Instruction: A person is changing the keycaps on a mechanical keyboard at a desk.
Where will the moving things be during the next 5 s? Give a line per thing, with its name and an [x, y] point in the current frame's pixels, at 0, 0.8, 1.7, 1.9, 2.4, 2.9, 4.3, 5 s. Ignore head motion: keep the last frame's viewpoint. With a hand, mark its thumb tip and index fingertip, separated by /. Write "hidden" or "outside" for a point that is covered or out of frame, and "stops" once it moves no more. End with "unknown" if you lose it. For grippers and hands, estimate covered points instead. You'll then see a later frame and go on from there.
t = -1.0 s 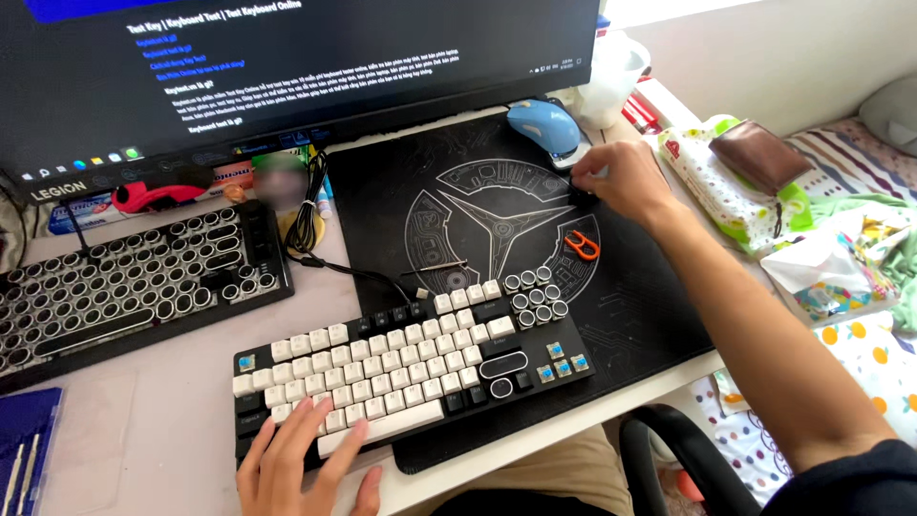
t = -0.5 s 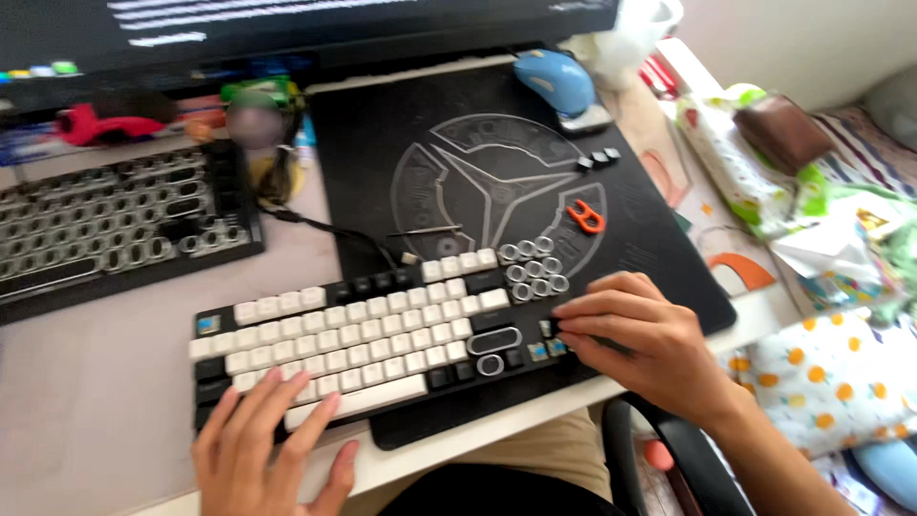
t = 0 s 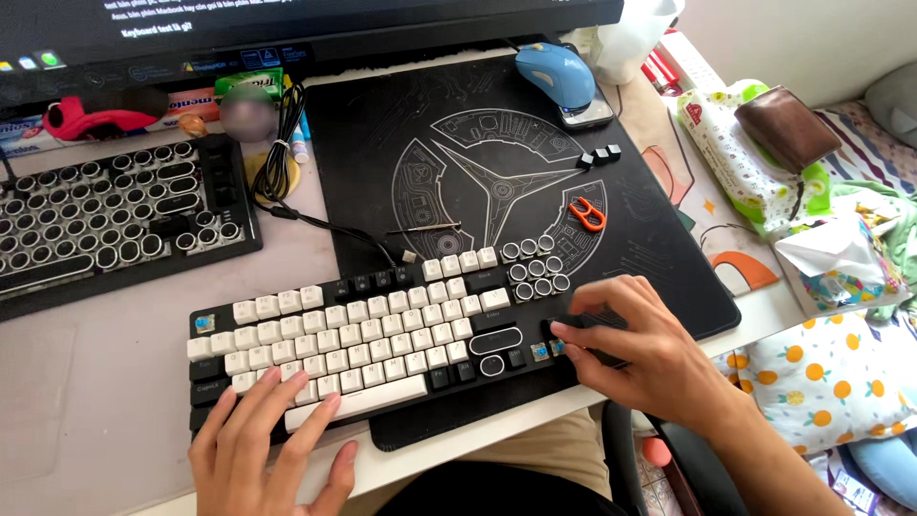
black keycap: [600, 155] [600, 155] [559, 340] [556, 346] [556, 349] [560, 342] stops
black keycap: [613, 151] [613, 151] [613, 151] [613, 151] [613, 151] [613, 151] [613, 151] [606, 172]
right hand: [563, 341]/[563, 339] [638, 189]/[635, 183] [563, 350]/[565, 346] [559, 359]/[554, 349] [570, 359]/[557, 346] [588, 175]/[588, 157] [591, 318]/[577, 328] [600, 179]/[609, 170]

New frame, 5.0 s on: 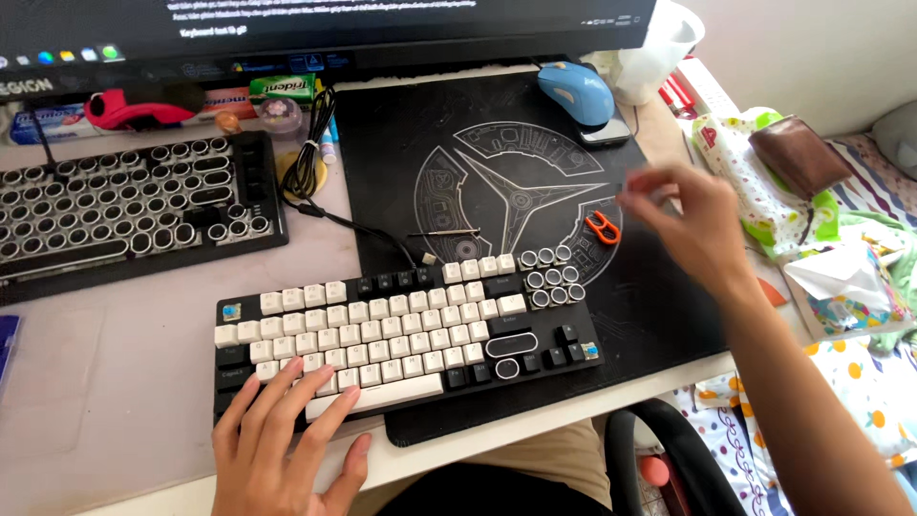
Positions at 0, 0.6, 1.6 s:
black keycap: [625, 192] [601, 342] hidden
left hand: [362, 430]/[355, 392] [356, 428]/[352, 392] [311, 382]/[296, 355]
right hand: [619, 198]/[628, 190] [600, 365]/[596, 357] [568, 367]/[575, 347]

